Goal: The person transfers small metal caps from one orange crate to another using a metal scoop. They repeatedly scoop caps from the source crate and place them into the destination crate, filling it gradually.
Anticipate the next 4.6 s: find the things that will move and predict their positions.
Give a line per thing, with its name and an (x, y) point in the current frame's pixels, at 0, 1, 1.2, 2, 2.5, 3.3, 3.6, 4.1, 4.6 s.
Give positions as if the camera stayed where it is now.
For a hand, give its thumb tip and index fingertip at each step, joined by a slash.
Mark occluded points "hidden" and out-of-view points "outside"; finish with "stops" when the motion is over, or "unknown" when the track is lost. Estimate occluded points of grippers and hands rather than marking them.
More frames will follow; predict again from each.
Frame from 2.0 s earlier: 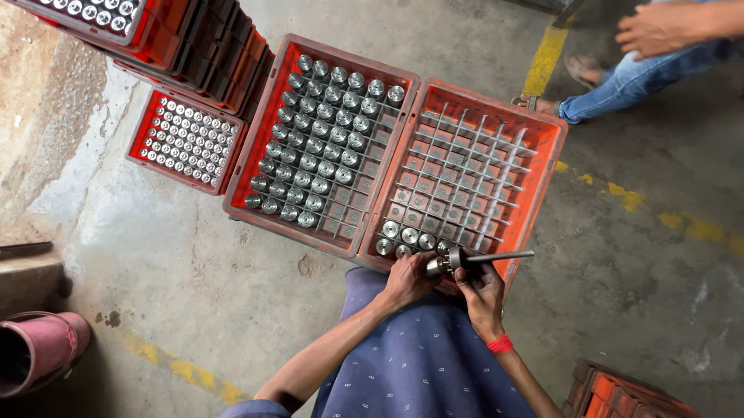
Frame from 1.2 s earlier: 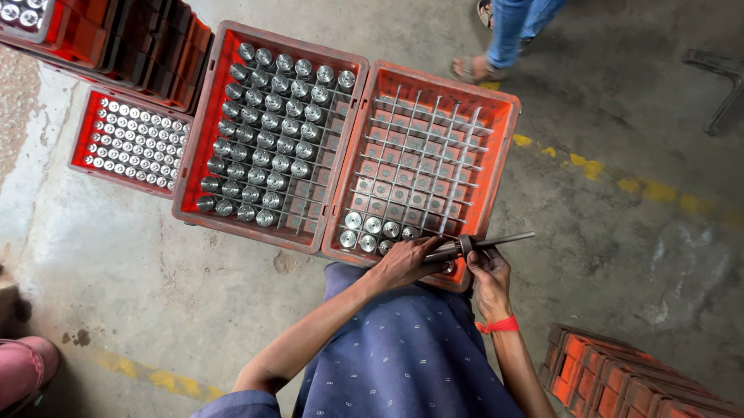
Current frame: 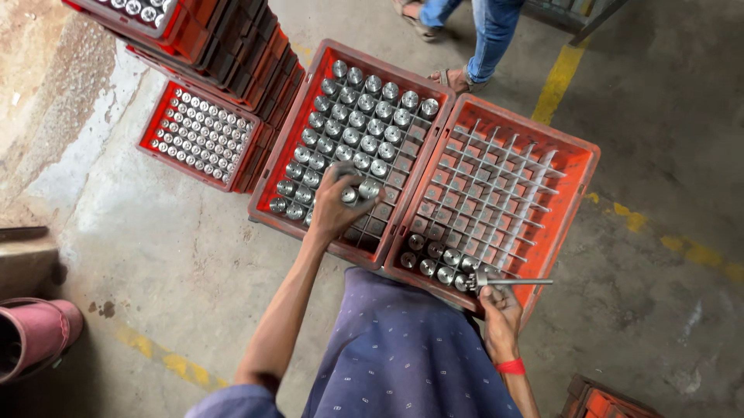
metal pin gauge tool with rod handle: (494, 281) (541, 277) (565, 286) (507, 288) (476, 261) (523, 271) (508, 288) (490, 286) (469, 265)
cylindrical metal cap: (369, 188) (474, 282) (498, 283) (508, 282) stops
cylindrical metal cap: (379, 167) (379, 167) (379, 167) (380, 169) (434, 265) (426, 226) stops
cylindrical metal cap: (386, 151) (386, 151) (386, 151) (386, 151) (386, 151) (386, 151) (386, 151) (371, 154) (439, 274)
left hand: (377, 200)/(366, 185) (472, 299)/(476, 276) (475, 295)/(506, 285) (384, 182)/(377, 160) (439, 274)/(437, 260) (416, 243)/(424, 221) (387, 188)/(388, 175) (381, 173)/(373, 151) (441, 286)/(442, 261)
right hand: (483, 288)/(488, 275) (525, 289)/(529, 275) (552, 293)/(558, 281) (497, 294)/(504, 281) (466, 278)/(471, 259) (511, 279)/(516, 271) (497, 292)/(501, 281) (478, 291)/(482, 277) (461, 279)/(466, 261)

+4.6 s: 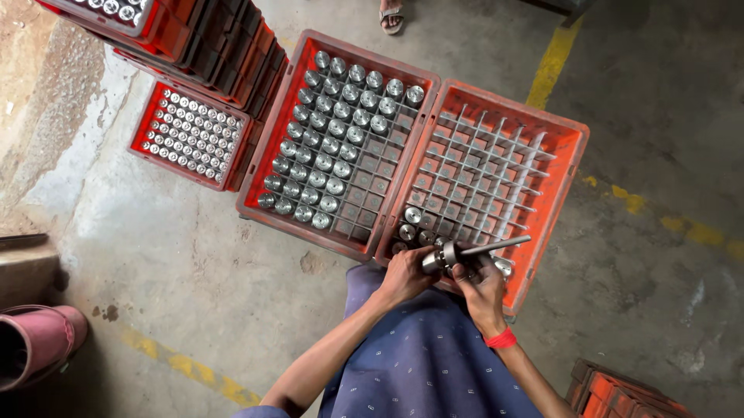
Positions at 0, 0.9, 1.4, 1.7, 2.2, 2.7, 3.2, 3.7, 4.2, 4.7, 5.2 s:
metal pin gauge tool with rod handle: (463, 252) (517, 249) (487, 275) (484, 278) (467, 252) (512, 253) (509, 280) (493, 292) (478, 254) (471, 265) (546, 267)
cylindrical metal cap: (432, 262) (429, 220) stops
cylindrical metal cap: (379, 123) (379, 123) (379, 123) (375, 132) (434, 260) (440, 248) (451, 228) stops
cylindrical metal cap: (387, 106) (387, 106) (387, 106) (387, 106) (387, 106) (387, 106) (387, 106) (393, 108) (422, 234) (447, 277) (469, 236)
left hand: (436, 275)/(436, 249) (417, 238)/(432, 218) (387, 133)/(378, 112) (386, 149)/(374, 127) (435, 271)/(436, 253) (438, 267)/(441, 236) (399, 184)/(410, 174) (397, 118)/(385, 101) (434, 241)/(430, 230) (453, 289)/(450, 265) (453, 257)/(474, 235)
right hand: (455, 266)/(460, 249) (502, 261)/(512, 249) (479, 281)/(483, 271) (473, 284)/(477, 274) (455, 265)/(461, 248) (495, 269)/(501, 256) (494, 289)/(502, 279) (481, 299)/(490, 285) (467, 268)/(474, 250) (464, 281)/(467, 260) (530, 277)/(538, 266)

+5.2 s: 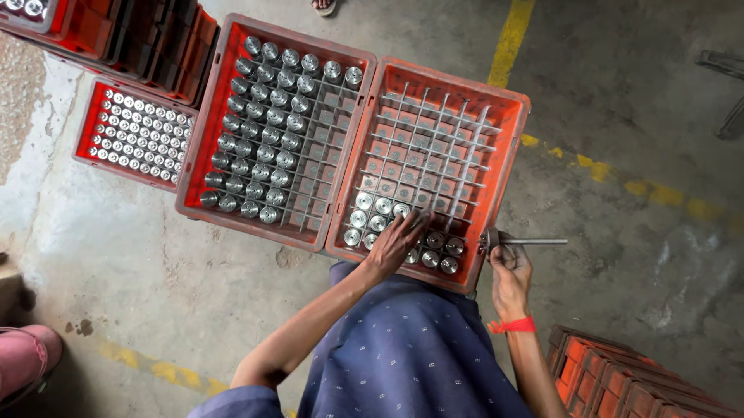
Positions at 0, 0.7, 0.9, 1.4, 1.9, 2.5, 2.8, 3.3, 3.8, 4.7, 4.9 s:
metal pin gauge tool with rod handle: (506, 240) (471, 279) (468, 288) (446, 238) (450, 250) (507, 248) (540, 250) (502, 272) (479, 297) (454, 254) (512, 247)
cylindrical metal cap: (353, 75) (353, 75) (357, 74) (387, 232) (423, 268) (438, 257) (437, 226) stops
cylindrical metal cap: (331, 70) (331, 70) (331, 70) (331, 70) (331, 70) (331, 70) (331, 70) (331, 70) (330, 75) (423, 270) (449, 238)
left hand: (413, 240)/(431, 216) (360, 96)/(356, 69) (367, 90)/(357, 66) (402, 244)/(401, 228) (429, 284)/(427, 260) (443, 274)/(437, 242) (431, 249)/(446, 225) (341, 108)/(328, 82) (346, 96)/(326, 76) (432, 284)/(428, 255) (438, 262)/(443, 231)
right hand: (491, 252)/(497, 240) (460, 285)/(466, 272) (456, 295)/(463, 282) (434, 253)/(441, 234) (443, 266)/(445, 247) (501, 260)/(506, 249) (528, 259)/(534, 249) (493, 280)/(497, 267) (469, 299)/(474, 287) (451, 269)/(451, 253) (498, 259)/(505, 245)

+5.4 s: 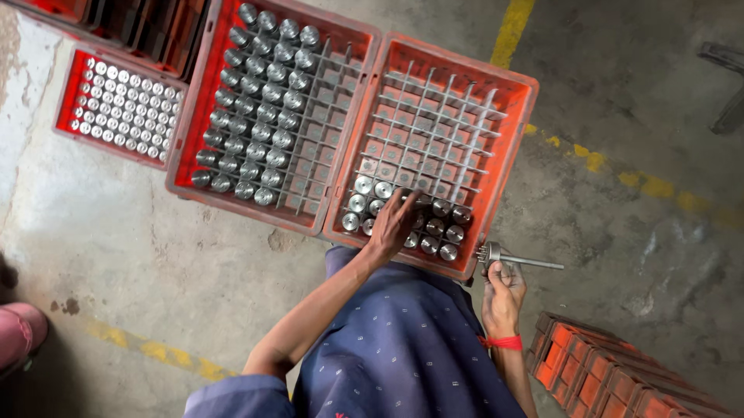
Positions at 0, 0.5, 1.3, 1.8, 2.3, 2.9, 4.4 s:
metal pin gauge tool with rod handle: (506, 257) (525, 264) (518, 161) (513, 158) (514, 224) (426, 252) (439, 220)
cylindrical metal cap: (264, 196) (264, 196) (264, 196) (264, 196) (264, 196) (269, 193) (404, 234)
left hand: (418, 215)/(422, 191) (293, 201)/(277, 196) (249, 186)/(249, 191) (245, 182)/(247, 190) (276, 199)/(263, 191) (291, 203)/(277, 194) (413, 251)/(408, 229)
right hand: (495, 263)/(498, 250) (523, 252)/(525, 251) (493, 161)/(502, 148) (492, 157)/(505, 156) (549, 210)/(521, 205) (423, 234)/(409, 240) (420, 207)/(419, 201)

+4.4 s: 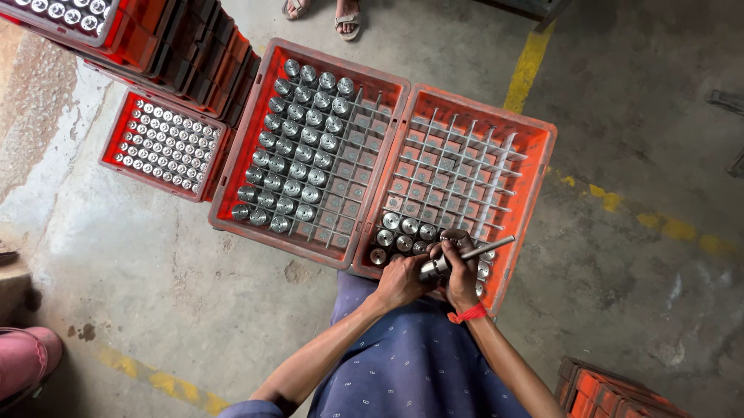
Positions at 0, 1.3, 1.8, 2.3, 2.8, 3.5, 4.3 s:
metal pin gauge tool with rod handle: (463, 257) (482, 266) (464, 258) (460, 264) (499, 257) (495, 268) (466, 252)
cylindrical metal cap: (430, 269) (396, 201) stops
cylindrical metal cap: (305, 212) (307, 211) (384, 224) (434, 273) (418, 234) (403, 183) (403, 183)
cylindrical metal cap: (310, 194) (310, 194) (310, 194) (310, 194) (310, 194) (310, 194) (418, 256)
left hand: (436, 287)/(431, 264) (314, 218)/(302, 198) (401, 231)/(397, 227) (435, 292)/(434, 269) (418, 250)/(412, 223) (314, 203)/(307, 181) (426, 265)/(423, 252)
right hand: (444, 244)/(443, 237) (478, 247)/(465, 254) (455, 244)/(452, 240) (448, 247)/(446, 240) (490, 239)/(489, 234) (508, 248)/(493, 251) (455, 237)/(455, 231)

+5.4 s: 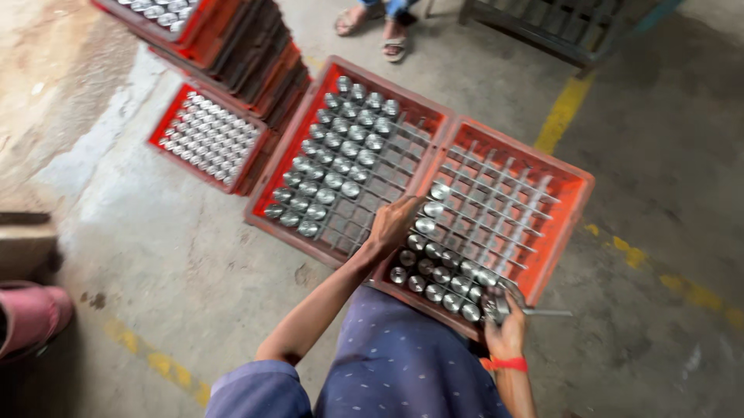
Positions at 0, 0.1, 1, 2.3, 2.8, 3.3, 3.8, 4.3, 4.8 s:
metal pin gauge tool with rod handle: (514, 309) (516, 317) (484, 287) (515, 317) (502, 321) (490, 288) (518, 300) (507, 311) (501, 315)
cylindrical metal cap: (350, 188) (350, 188) (431, 273) (445, 179) stops
cylindrical metal cap: (358, 173) (358, 173) (358, 173) hidden (355, 184) (454, 292) (441, 264) (455, 153) (457, 158)
left hand: (407, 210)/(420, 196) (378, 204)/(384, 188) (435, 283)/(435, 266) (377, 185)/(376, 169) (372, 195)/(359, 176) (453, 304)/(456, 283) (448, 278)/(446, 252) (443, 169)/(456, 157) (374, 159)/(364, 141)
right hand: (508, 293)/(508, 286) (509, 298)/(509, 291) (473, 270)/(472, 264) (508, 297)/(510, 289) (494, 301)/(494, 293) (482, 269)/(485, 262) (513, 280)/(513, 273) (503, 294)/(504, 286) (494, 300)/(493, 293)

